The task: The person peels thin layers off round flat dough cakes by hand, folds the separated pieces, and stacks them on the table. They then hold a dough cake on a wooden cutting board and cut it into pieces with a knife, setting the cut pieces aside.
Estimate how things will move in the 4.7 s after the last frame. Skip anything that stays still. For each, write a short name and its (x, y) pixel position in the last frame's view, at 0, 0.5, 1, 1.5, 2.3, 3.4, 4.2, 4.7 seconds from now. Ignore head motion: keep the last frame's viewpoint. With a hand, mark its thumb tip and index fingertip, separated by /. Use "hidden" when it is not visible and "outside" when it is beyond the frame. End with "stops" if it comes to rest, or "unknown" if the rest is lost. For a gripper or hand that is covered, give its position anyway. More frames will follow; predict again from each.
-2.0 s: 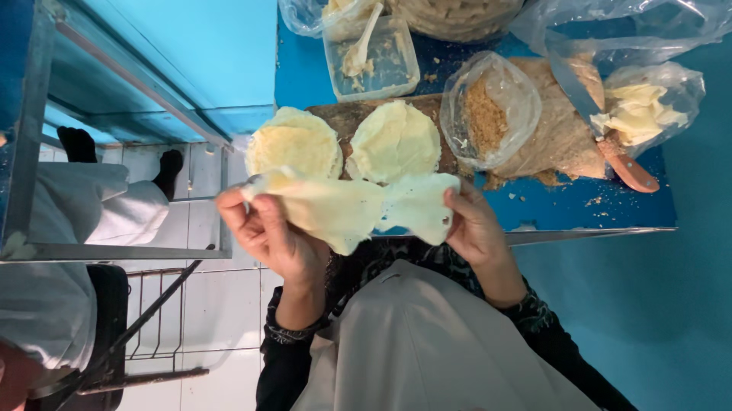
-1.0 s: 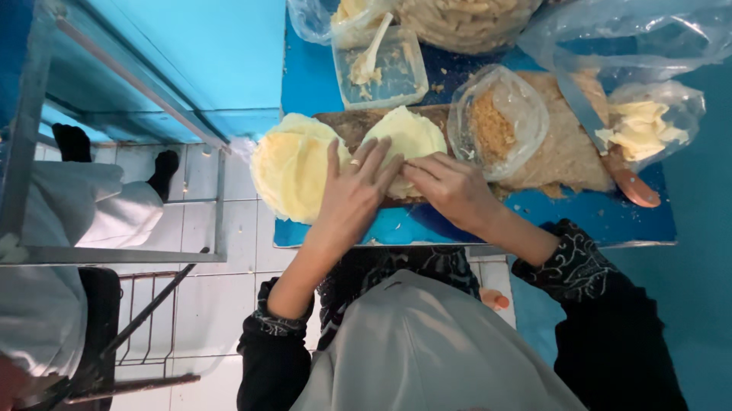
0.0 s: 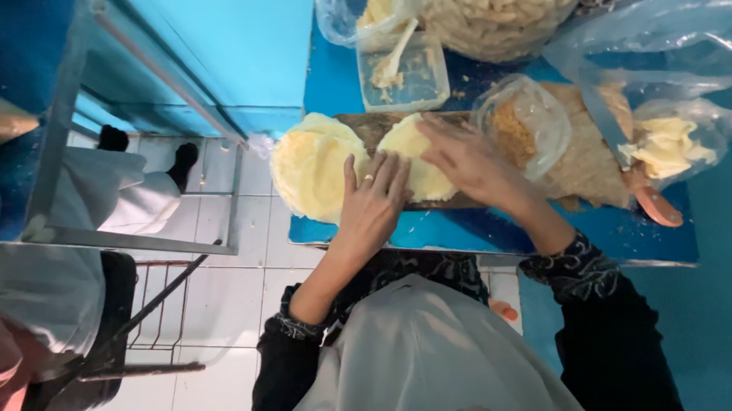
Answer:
round pale yellow dough sheet: (317, 170) (317, 170) (317, 170) (317, 170) (317, 170) (334, 76) (406, 149) (426, 181)
thin pale dough sheet: (416, 158) (366, 160) (404, 168) (434, 149) (421, 150) (428, 147) stops
left hand: (405, 193)/(399, 161) (341, 169)/(333, 157) (379, 179)/(362, 146) (411, 145)/(393, 114) (408, 166)/(409, 149) (319, 186)/(276, 161) (387, 196)/(399, 175) (406, 210)/(406, 201)
right hand: (424, 159)/(419, 123) (405, 188)/(408, 146) (439, 154)/(436, 152) (479, 115)/(483, 106) (443, 128)/(444, 118) (398, 82)/(395, 80) (410, 201)/(418, 186) (433, 203)/(437, 198)

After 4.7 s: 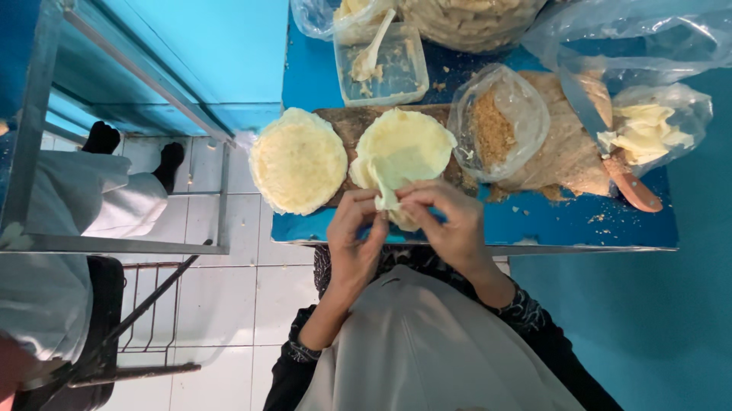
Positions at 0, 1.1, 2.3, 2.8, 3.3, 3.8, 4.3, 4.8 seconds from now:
round pale yellow dough sheet: (393, 200) (386, 207) (406, 219) (338, 232) (284, 234) (298, 233) (313, 235) (312, 237)
thin pale dough sheet: hidden hidden hidden (472, 199) (485, 105) (399, 150) stops
left hand: (383, 214)/(382, 205) (378, 200)/(367, 206) (413, 232)/(399, 217) (310, 222)/(323, 210) (245, 230)/(270, 217) (263, 228)/(288, 216) (278, 225)/(300, 215) (277, 228)/(299, 216)
right hand: (410, 206)/(413, 201) (444, 171)/(425, 170) (430, 198)/(430, 191) (500, 176)/(482, 170) (475, 95)/(480, 96) (391, 169)/(394, 158) (399, 189)/(394, 177) (380, 173)/(378, 164)

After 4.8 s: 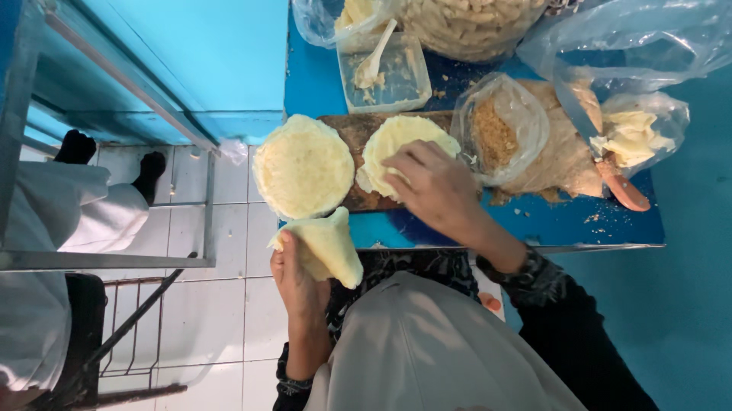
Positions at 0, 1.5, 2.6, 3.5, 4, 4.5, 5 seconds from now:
round pale yellow dough sheet: (324, 244) (395, 257) (382, 229) (406, 222) (396, 229) (393, 227) (418, 226)
left hand: (283, 236)/(305, 223) (379, 258)/(385, 256) (388, 246)/(383, 237) (382, 239)/(388, 234) (397, 240)/(392, 217) (379, 228)/(386, 224) (367, 215)/(375, 218)
right hand: (391, 177)/(390, 168) (414, 245)/(410, 216) (406, 250)/(403, 246) (423, 225)/(415, 218) (412, 233)/(407, 224) (389, 271)/(403, 230) (440, 192)/(428, 193)

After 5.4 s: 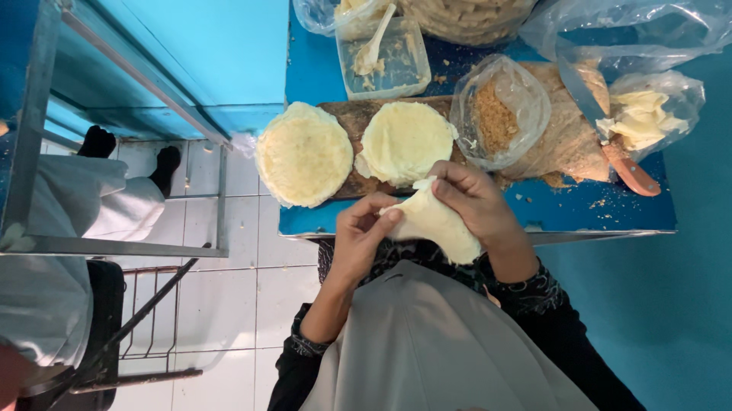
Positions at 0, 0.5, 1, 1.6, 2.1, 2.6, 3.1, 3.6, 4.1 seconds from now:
round pale yellow dough sheet: (432, 221) (388, 202) (398, 194) (437, 211) (399, 187) (407, 180) (416, 197) (415, 206) (405, 211)
left hand: (400, 210)/(404, 204) (360, 197)/(376, 192) (409, 220)/(397, 205) (395, 210)/(393, 179) (376, 194)/(377, 192) (399, 216)/(396, 205) (393, 211)/(394, 206) (402, 215)/(399, 209) (408, 226)/(390, 205)
right hand: (430, 183)/(426, 191) (386, 246)/(395, 222) (419, 206)/(413, 202) (475, 181)/(453, 175) (416, 198)/(436, 181) (412, 223)/(418, 205) (440, 192)/(447, 188) (435, 210)/(440, 181) (417, 214)/(420, 201)

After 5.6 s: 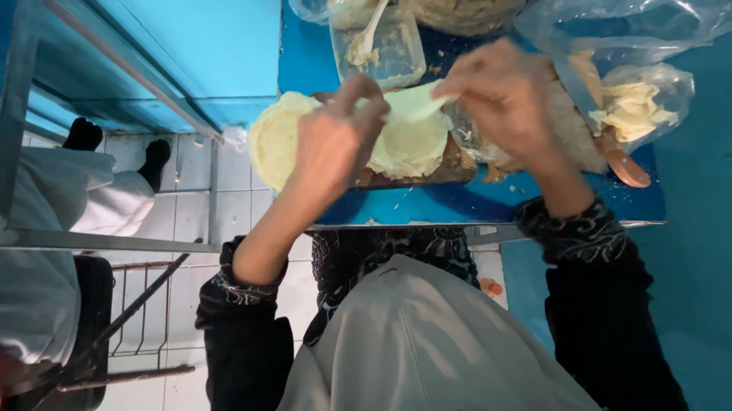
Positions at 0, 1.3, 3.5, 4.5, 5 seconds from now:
round pale yellow dough sheet: (409, 120) (396, 157) (402, 136) stops
large clear plastic bag of pale food strips: (460, 9) (460, 9) outside outside outside
left hand: (373, 125)/(377, 116) (400, 151)/(406, 114) outside outside/(449, 2) outside/(452, 4)
right hand: (449, 93)/(437, 91) (412, 155)/(406, 139) outside outside outside

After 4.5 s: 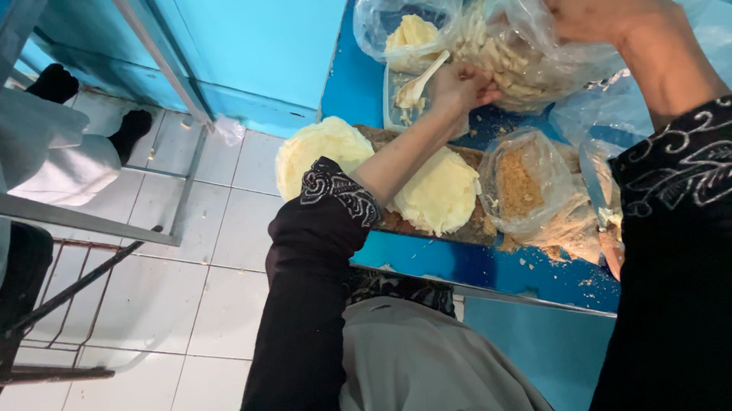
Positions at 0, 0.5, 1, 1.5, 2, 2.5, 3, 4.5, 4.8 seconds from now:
right hand: (546, 16)/(546, 13) (537, 12)/(532, 7) unknown

